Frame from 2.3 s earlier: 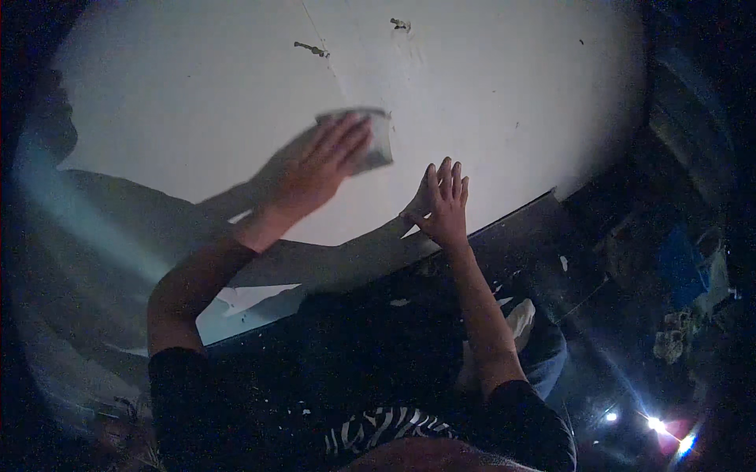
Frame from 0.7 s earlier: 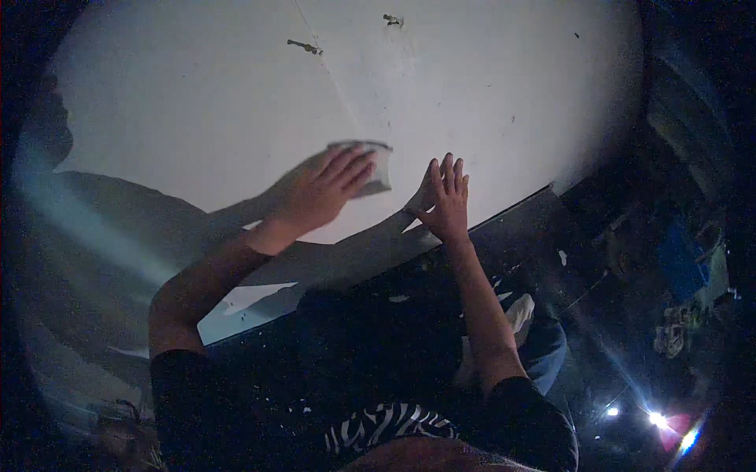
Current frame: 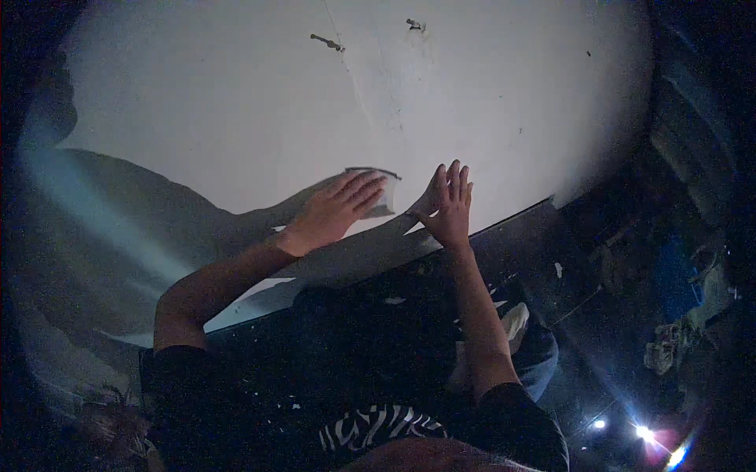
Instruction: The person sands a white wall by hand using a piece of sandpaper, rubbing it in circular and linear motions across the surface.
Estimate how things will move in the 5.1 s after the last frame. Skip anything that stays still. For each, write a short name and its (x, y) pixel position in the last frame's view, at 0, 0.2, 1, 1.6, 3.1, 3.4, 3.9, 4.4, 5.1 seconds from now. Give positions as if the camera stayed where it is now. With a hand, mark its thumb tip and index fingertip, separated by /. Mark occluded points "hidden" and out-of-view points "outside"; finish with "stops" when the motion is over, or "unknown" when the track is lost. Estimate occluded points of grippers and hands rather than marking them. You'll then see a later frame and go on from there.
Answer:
folded piece of sandpaper: (372, 192) (361, 139) (372, 148) (378, 195) (370, 181) (369, 154) (366, 188) (339, 95) (341, 108)
left hand: (361, 214)/(382, 190) (353, 166)/(374, 135) (362, 173)/(381, 145) (362, 217)/(386, 193) (360, 202)/(381, 179) (357, 178)/(380, 154) (353, 210)/(376, 188) (328, 129)/(356, 94) (330, 141)/(354, 106)

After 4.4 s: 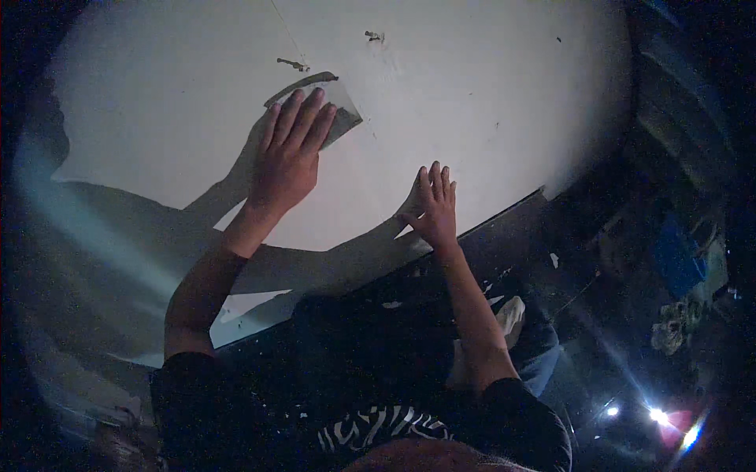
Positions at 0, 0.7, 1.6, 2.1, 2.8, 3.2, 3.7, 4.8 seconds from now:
folded piece of sandpaper: (315, 112) (319, 124) (313, 102) (356, 202) (359, 207) (305, 104) (362, 207) (330, 138)
left hand: (309, 145)/(331, 109) (312, 155)/(331, 121) (310, 135)/(330, 98) (346, 224)/(366, 199) (349, 227)/(369, 202) (303, 138)/(323, 102) (351, 226)/(370, 203) (325, 170)/(342, 137)

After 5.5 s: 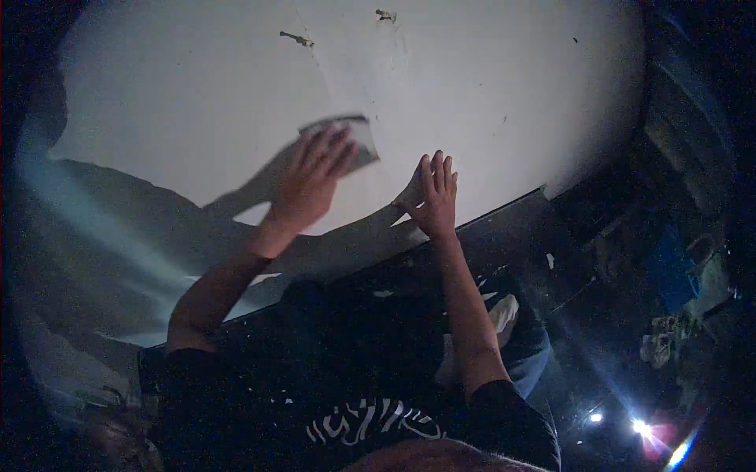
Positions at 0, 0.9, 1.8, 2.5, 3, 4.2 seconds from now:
folded piece of sandpaper: (341, 146) (326, 109) (321, 94) (329, 114) (361, 202) (332, 122)
left hand: (332, 175)/(353, 144) (318, 144)/(339, 108) (317, 131)/(335, 94) (323, 150)/(341, 116) (352, 224)/(367, 198) (322, 154)/(343, 121)

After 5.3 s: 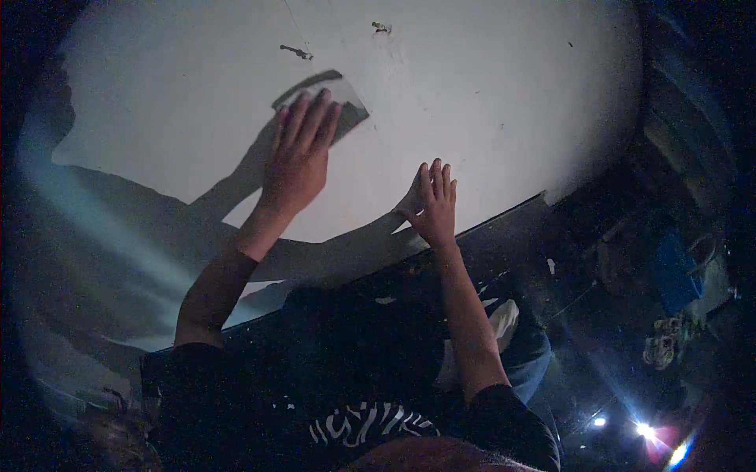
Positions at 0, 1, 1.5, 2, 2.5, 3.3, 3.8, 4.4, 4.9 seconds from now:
folded piece of sandpaper: (324, 110) (318, 102) (346, 183) (332, 139) (326, 149) (340, 164) (349, 161) (313, 103) (357, 214)
left hand: (320, 146)/(335, 107) (316, 137)/(332, 97) (336, 211)/(358, 182) (325, 172)/(344, 137) (317, 178)/(335, 146) (330, 190)/(348, 160) (339, 190)/(358, 158) (306, 141)/(325, 101) (350, 238)/(365, 211)

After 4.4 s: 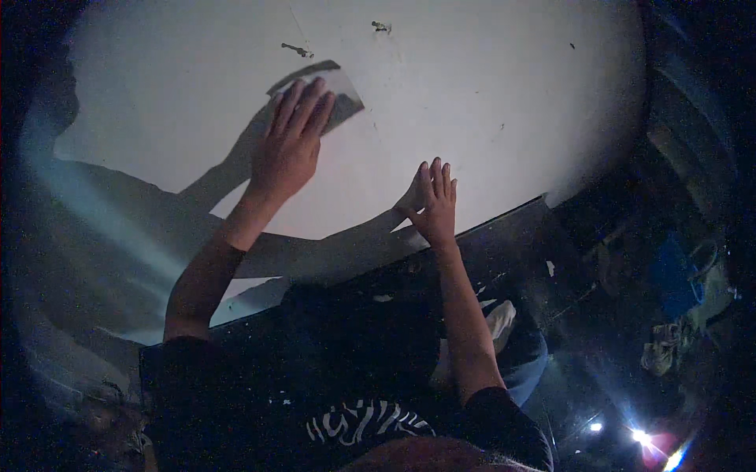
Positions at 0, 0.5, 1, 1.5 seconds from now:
folded piece of sandpaper: (319, 100) (359, 209) (343, 136) (354, 174)
left hand: (311, 136)/(330, 99) (351, 231)/(367, 206) (330, 162)/(346, 130) (343, 205)/(344, 186)
right hand: (406, 208)/(425, 164) (405, 207)/(425, 163) (407, 205)/(426, 164) (359, 187)/(348, 155)

